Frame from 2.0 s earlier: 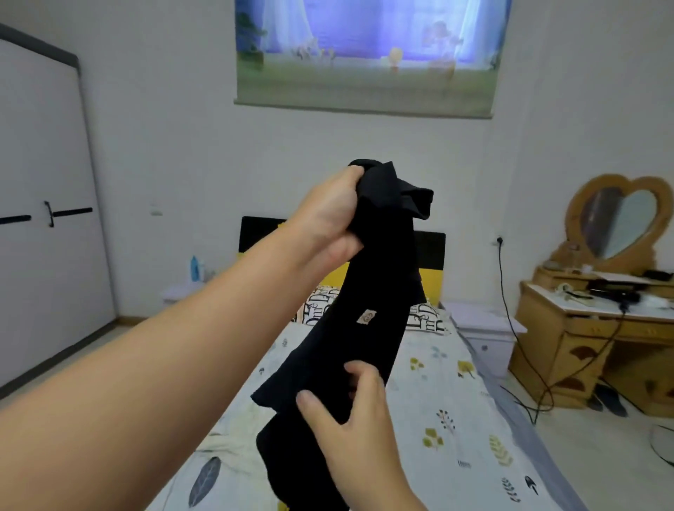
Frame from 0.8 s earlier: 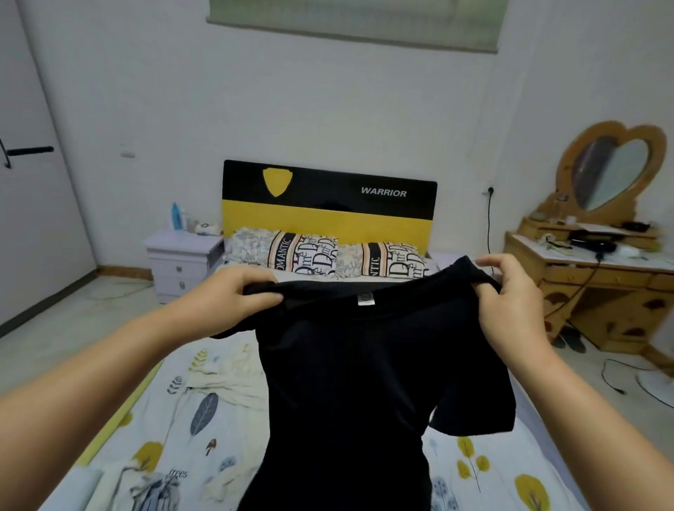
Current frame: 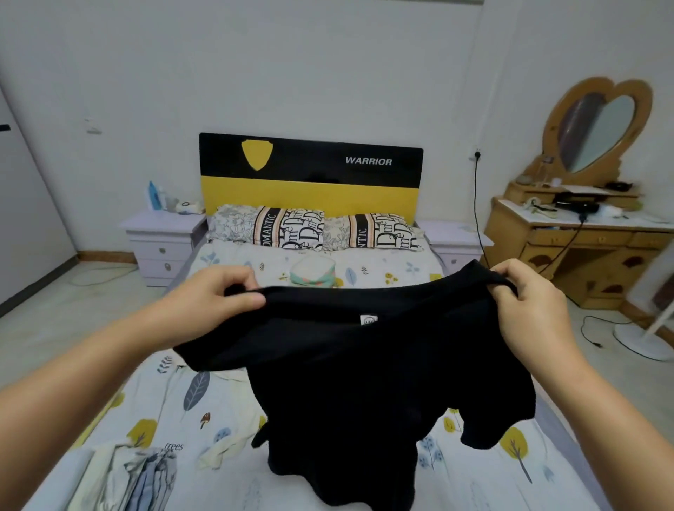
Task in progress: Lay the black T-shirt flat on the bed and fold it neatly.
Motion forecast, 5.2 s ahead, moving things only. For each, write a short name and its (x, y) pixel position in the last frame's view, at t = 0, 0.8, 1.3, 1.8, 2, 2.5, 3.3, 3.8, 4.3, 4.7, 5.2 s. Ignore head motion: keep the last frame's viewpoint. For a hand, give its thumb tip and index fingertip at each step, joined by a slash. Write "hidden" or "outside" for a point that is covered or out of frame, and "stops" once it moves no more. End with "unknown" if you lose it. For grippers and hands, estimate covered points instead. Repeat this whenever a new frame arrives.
black T-shirt: (353, 400) (362, 462) (353, 472) (348, 458) (346, 474) (345, 463) (346, 451) (345, 455) (344, 460) (346, 460) (344, 485)
left hand: (265, 299)/(251, 304) (280, 365)/(280, 358) (310, 387)/(294, 396) (313, 373)/(305, 374) (305, 405)/(291, 397) (287, 400)/(285, 407) (316, 393)/(320, 397) (308, 380)/(304, 381) (331, 406)/(325, 388) (316, 422)/(308, 403) outside/(289, 506)
right hand: (496, 281)/(479, 285) (452, 350)/(451, 357) (415, 413)/(416, 416) (391, 382)/(397, 378) (384, 408)/(400, 404) (405, 409)/(419, 412) (386, 398)/(382, 397) (379, 377)/(386, 378) (358, 407)/(367, 390) (375, 427)/(382, 409) outside/(390, 508)

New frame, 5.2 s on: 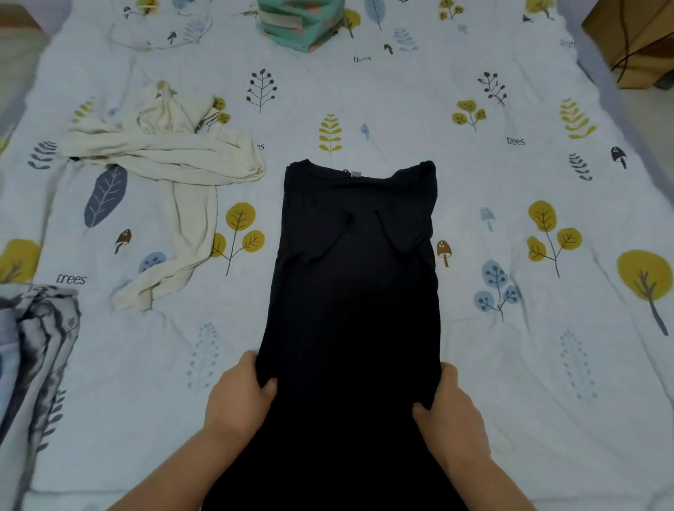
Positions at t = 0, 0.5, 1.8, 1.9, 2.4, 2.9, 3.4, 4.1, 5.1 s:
black T-shirt: (353, 337) (353, 345) (350, 346) (351, 345) (351, 313) (355, 230) (354, 239) (356, 283) (356, 297)
left hand: (272, 372)/(264, 361) (342, 510)/(351, 495) (277, 481)/(295, 483) (284, 479)/(302, 488) (304, 385)/(308, 399) (311, 146)/(315, 146) (298, 194)/(287, 188) (290, 302)/(286, 272) (280, 356)/(299, 355)
right hand: (420, 399)/(428, 371) (388, 455)/(362, 421) (411, 481)/(394, 481) (412, 472)/(388, 458) (394, 403)/(378, 389) (414, 159)/(402, 167) (413, 200)/(425, 193) (407, 307)/(423, 279) (424, 357)/(399, 346)

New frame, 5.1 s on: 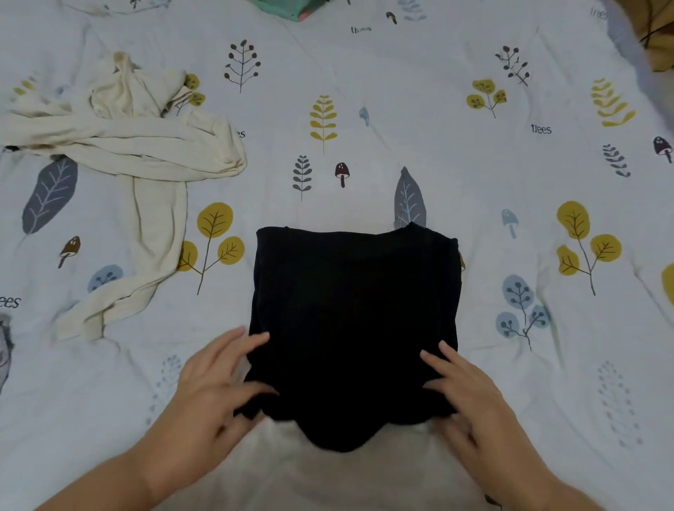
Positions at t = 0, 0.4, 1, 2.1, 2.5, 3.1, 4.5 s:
black T-shirt: (355, 327) (356, 280) (358, 277) (363, 305) (239, 332) outside outside
left hand: (259, 408)/(283, 402) (277, 219)/(287, 237) (309, 252)/(286, 215) (263, 300)/(258, 245) unknown
right hand: (439, 404)/(409, 390) (439, 247)/(435, 250) (409, 252)/(437, 216) (443, 295)/(448, 277) (297, 323)/(293, 292) unknown

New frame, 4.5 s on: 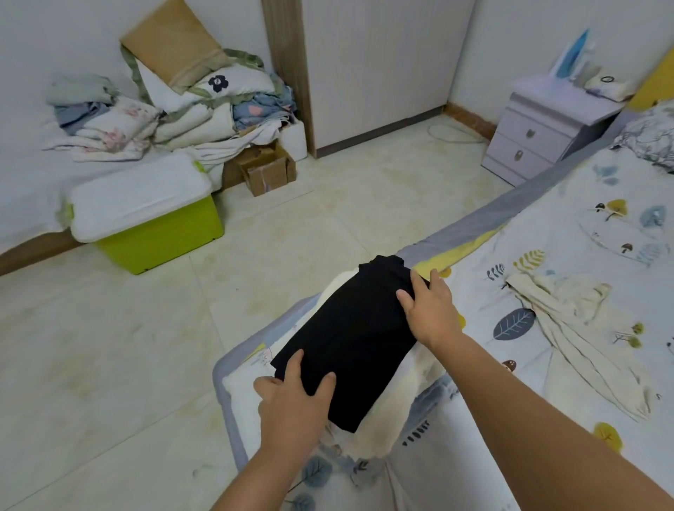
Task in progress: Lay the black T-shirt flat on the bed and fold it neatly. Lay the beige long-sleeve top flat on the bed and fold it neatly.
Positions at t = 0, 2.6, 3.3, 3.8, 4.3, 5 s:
black T-shirt: (353, 337) (402, 299) stops
beige long-sleeve top: (574, 332) outside outside outside outside outside
left hand: (330, 368)/(297, 344) outside outside unknown
right hand: (400, 287)/(413, 268) outside unknown

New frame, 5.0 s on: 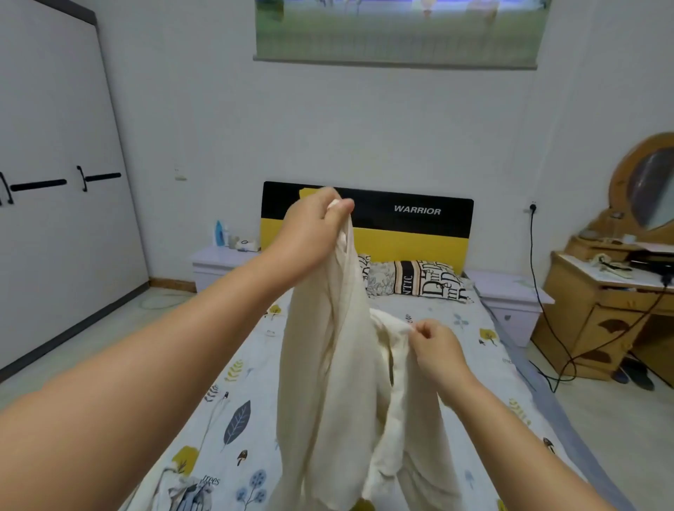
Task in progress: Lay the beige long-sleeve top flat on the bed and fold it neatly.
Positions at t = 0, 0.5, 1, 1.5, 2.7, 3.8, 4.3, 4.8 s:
beige long-sleeve top: (348, 395) (336, 387) (344, 410) (311, 436) (338, 450) outside outside outside
left hand: (346, 197)/(343, 221) (345, 191)/(342, 212) (312, 216)/(313, 240) (244, 234)/(241, 249) (263, 284)/(269, 274) (309, 429)/(296, 420) (290, 453)/(287, 452) (315, 508)/(308, 499)
right hand: (411, 329)/(406, 338) (384, 344)/(376, 339) (378, 342)/(395, 325) (447, 361)/(443, 374) (488, 302)/(479, 308) (405, 451)/(416, 441) (419, 479)/(422, 471) outside/(382, 505)

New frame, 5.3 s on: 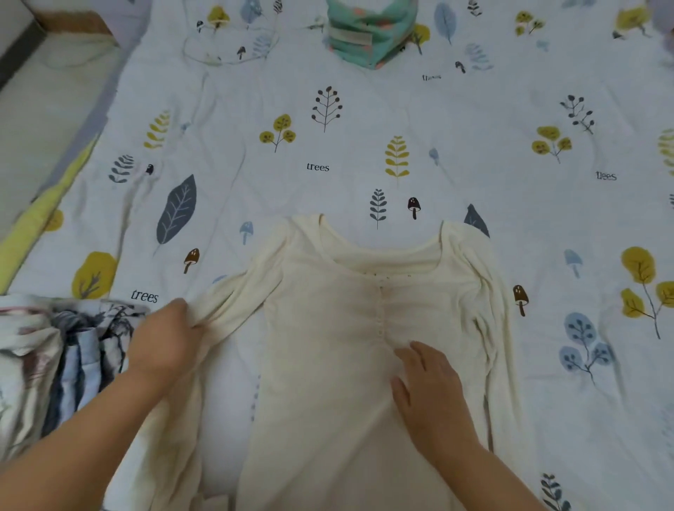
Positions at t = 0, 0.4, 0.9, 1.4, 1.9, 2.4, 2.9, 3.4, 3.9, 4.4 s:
beige long-sleeve top: (363, 385) (383, 395) (382, 389) (372, 379) (369, 376) (366, 375) (364, 379) (376, 389) (392, 416) (368, 393)
left hand: (197, 326)/(183, 331) (372, 306)/(387, 302) (312, 286)/(296, 282) (249, 279)/(243, 283) (305, 274)/(310, 260) (305, 272)/(313, 250) (324, 291)/(329, 270) (394, 365)/(386, 320) outside/(537, 496) (335, 423)/(295, 391)
right hand: (389, 372)/(392, 342) (322, 382)/(340, 340) (308, 396)/(307, 352) (405, 390)/(418, 407) (349, 396)/(345, 387) (440, 450)/(438, 427) (446, 453)/(457, 415) (489, 447)/(522, 428) (508, 414)/(512, 423) (402, 364)/(398, 342)

